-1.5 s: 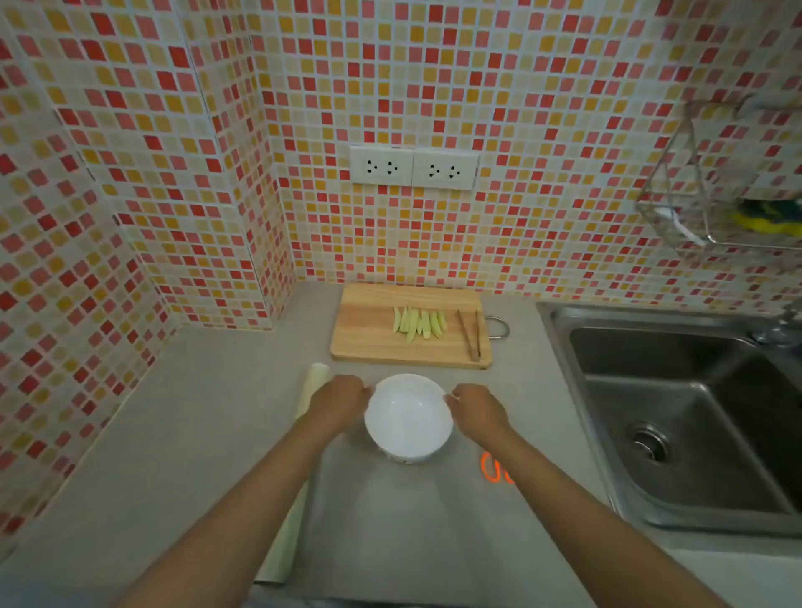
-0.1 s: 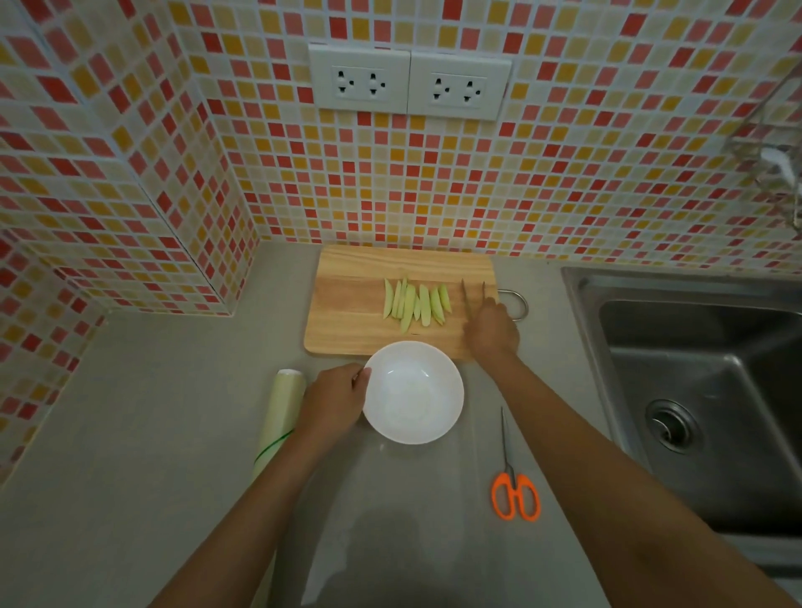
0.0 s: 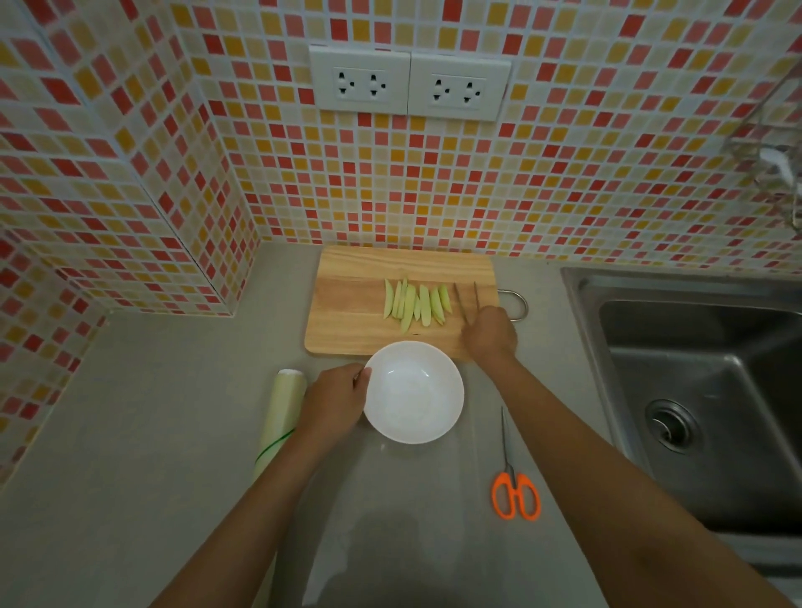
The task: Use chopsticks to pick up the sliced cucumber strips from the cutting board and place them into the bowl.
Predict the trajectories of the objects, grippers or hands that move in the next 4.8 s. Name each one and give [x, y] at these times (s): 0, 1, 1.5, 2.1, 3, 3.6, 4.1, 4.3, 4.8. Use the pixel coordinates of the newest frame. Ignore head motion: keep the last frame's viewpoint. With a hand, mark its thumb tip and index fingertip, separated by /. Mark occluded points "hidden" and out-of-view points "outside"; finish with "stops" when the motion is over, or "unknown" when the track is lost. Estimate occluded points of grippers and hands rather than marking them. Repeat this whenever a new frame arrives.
metal tongs: [469, 306] [436, 353] [444, 371] [445, 320] [437, 409] [430, 312] [438, 322] [430, 403] [430, 318]
cucumber strip: [445, 298] [427, 333] [401, 417] stops
cucumber strip: [436, 305] [436, 305] [436, 305] [437, 305] [424, 411] stops
cucumber strip: [425, 306] [425, 306] [425, 306] [425, 306] [425, 306] [425, 299] [430, 304] [411, 374] [405, 408]
right hand: [474, 328]/[477, 324] [440, 372]/[454, 393] [446, 385]/[455, 394] [447, 337]/[455, 341] [445, 424]/[459, 439] [431, 324]/[437, 334] [443, 336]/[457, 352] [443, 422]/[466, 442] [431, 328]/[446, 340]

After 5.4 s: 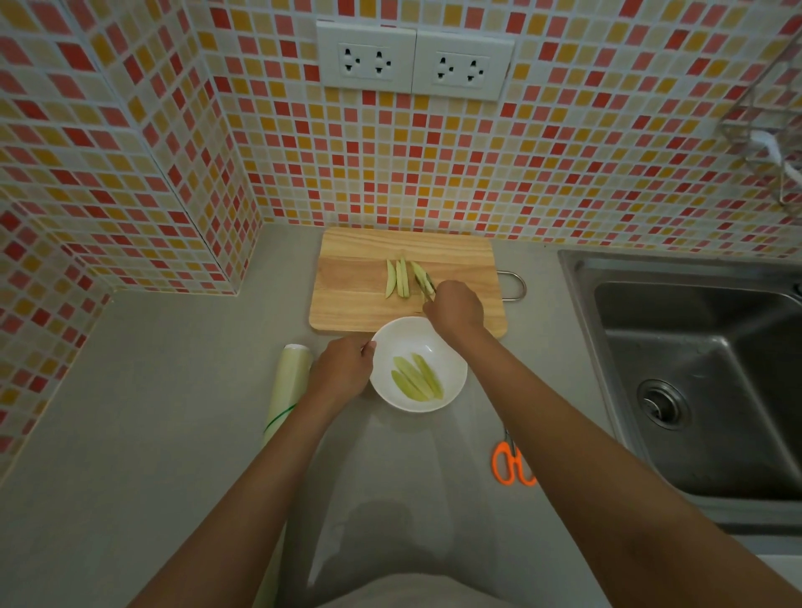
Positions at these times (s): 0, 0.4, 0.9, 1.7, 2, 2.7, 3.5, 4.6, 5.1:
metal tongs: [429, 290] [433, 288] [441, 343] [446, 382] [433, 307] [441, 337] [406, 288] [466, 279] [468, 288]
cucumber strip: [422, 281] [427, 283] [418, 379] [418, 379] [418, 379] [418, 379] hidden hidden hidden
cucumber strip: [417, 272] [417, 272] [417, 272] [426, 363] [424, 368] [424, 368] hidden hidden hidden
pair of cucumber strips: [402, 278] [402, 278] [402, 278] [402, 278] [402, 278] [423, 311] [424, 378] stops
cucumber strip: [390, 278] [390, 278] [390, 278] [390, 278] [390, 278] [390, 278] [393, 279] [415, 385] [415, 385]
right hand: [434, 304]/[438, 314] [438, 305]/[452, 318] [444, 361]/[456, 381] [454, 399]/[475, 418] [434, 325]/[454, 342] [450, 358]/[474, 373] [410, 301]/[414, 310] [464, 293]/[472, 298] [458, 321]/[463, 341]

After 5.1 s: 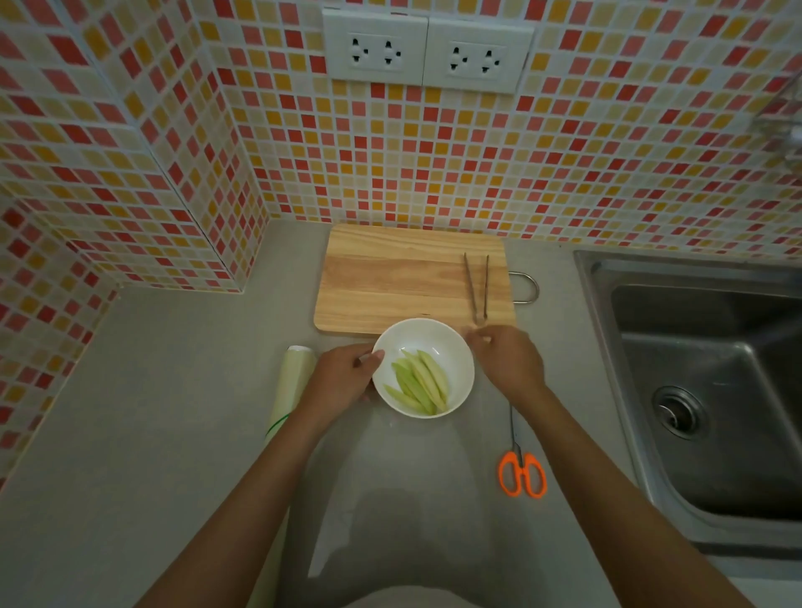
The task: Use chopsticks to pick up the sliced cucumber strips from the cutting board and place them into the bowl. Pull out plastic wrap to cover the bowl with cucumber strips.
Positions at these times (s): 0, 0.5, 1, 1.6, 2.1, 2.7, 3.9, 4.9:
white bowl: [422, 367] [416, 401] [414, 423] stops
roll of plastic wrap: [276, 434] [276, 434] [276, 434] [291, 442] [333, 408] [374, 445] [374, 408] [367, 391]
sheet of clear plastic wrap: hidden hidden hidden hidden hidden hidden [411, 452] [430, 446]
left hand: [377, 349]/[386, 359] [362, 394]/[377, 391] [362, 413]/[370, 414] [289, 439]/[265, 440] [321, 418]/[328, 443] [375, 463]/[376, 478] [353, 404]/[380, 441] [397, 395]/[384, 394]
right hand: [466, 326]/[471, 346] [470, 404]/[468, 435] [464, 426]/[464, 462] [463, 434]/[472, 430] [392, 408]/[396, 400] [424, 352]/[425, 361] [436, 389]/[424, 414] [484, 365]/[479, 386]

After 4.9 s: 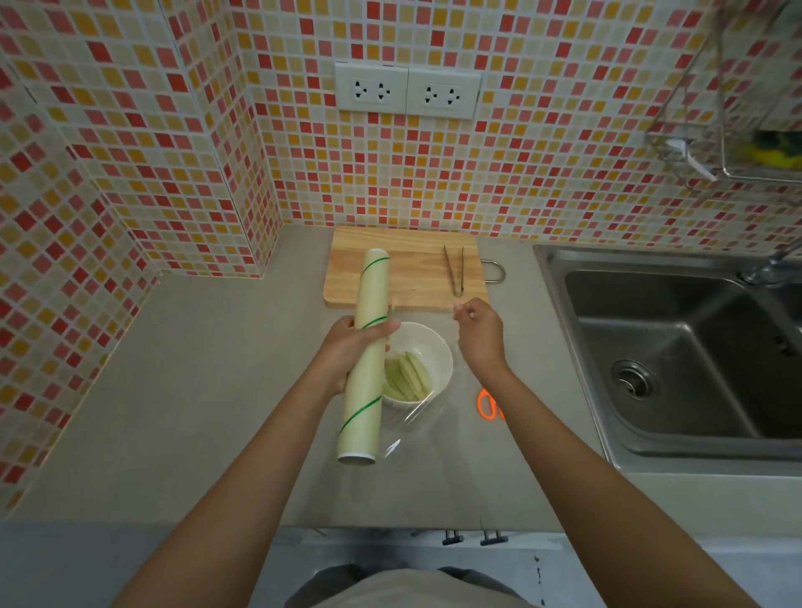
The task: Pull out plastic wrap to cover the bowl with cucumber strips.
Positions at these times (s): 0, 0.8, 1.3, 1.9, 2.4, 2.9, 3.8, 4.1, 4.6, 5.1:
roll of plastic wrap: [367, 356] [349, 361] [344, 364] [339, 366] [341, 370] [343, 371] [336, 368] [330, 370] stops
sheet of clear plastic wrap: [421, 366] [418, 367] [415, 369] [411, 372] [408, 372] [406, 370] [397, 367] stops
left hand: [395, 319]/[384, 330] [373, 320]/[358, 329] [350, 327]/[353, 331] [364, 331]/[352, 329] [363, 333]/[353, 333] [366, 334]/[354, 331] [349, 330]/[345, 331] [337, 330]/[333, 326] [326, 333]/[337, 331] [327, 337]/[339, 337]
right hand: [459, 305]/[456, 321] [471, 321]/[466, 332] [475, 323]/[474, 339] [469, 336]/[472, 353] [456, 340]/[461, 362] [488, 325]/[481, 332] [439, 337]/[423, 332] [440, 336]/[423, 333] [439, 336]/[423, 334] [451, 335]/[427, 341]

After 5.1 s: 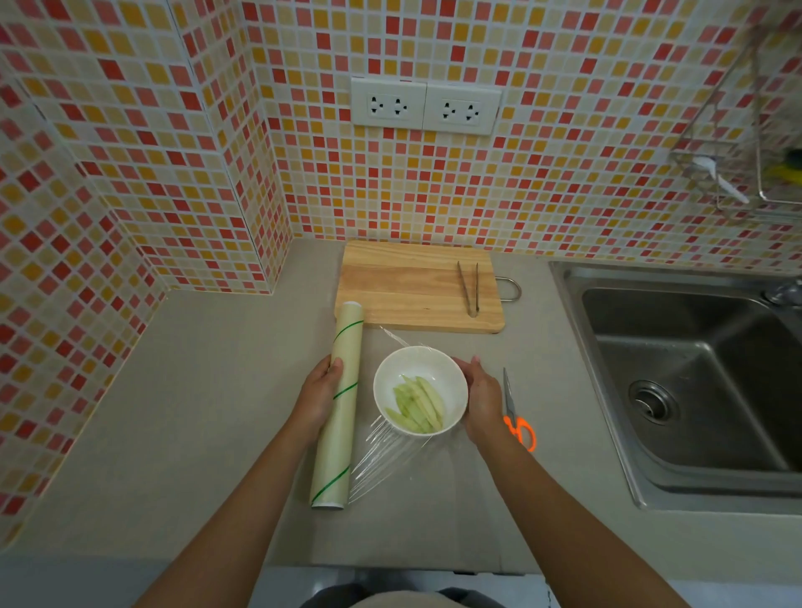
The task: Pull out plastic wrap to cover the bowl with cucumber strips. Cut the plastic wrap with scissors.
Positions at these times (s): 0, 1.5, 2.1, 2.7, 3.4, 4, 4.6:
orange-handled scissors: [514, 417] [514, 417] [514, 436] [428, 514] [384, 565] outside [381, 575]
right hand: [467, 359]/[442, 365] [468, 362]/[456, 374] [509, 431]/[520, 434] [414, 475]/[419, 505] [383, 505]/[388, 554] [396, 558]/outside [366, 509]/[369, 571]

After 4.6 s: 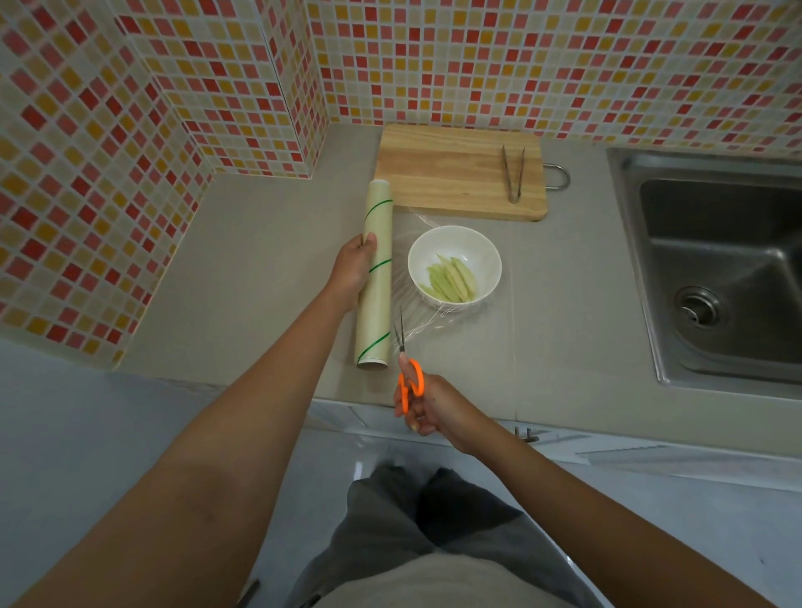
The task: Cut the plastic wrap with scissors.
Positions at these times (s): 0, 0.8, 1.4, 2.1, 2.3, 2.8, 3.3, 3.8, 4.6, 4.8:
orange-handled scissors: [405, 360] [398, 353] [395, 330] [395, 295] [395, 282] [392, 260] [392, 241] [393, 221] [403, 185] [410, 177]
sheet of clear plastic wrap: [446, 271] [447, 268] [446, 265] [444, 258] [444, 254] [442, 249] [441, 244] stops
right hand: [396, 352]/[398, 401] [390, 349]/[389, 391] [390, 325]/[387, 368] [388, 289]/[392, 332] [389, 277]/[391, 317] [386, 255]/[385, 297] [388, 237]/[385, 277] [388, 213]/[389, 255] [399, 177]/[396, 214] [403, 175]/[404, 207]

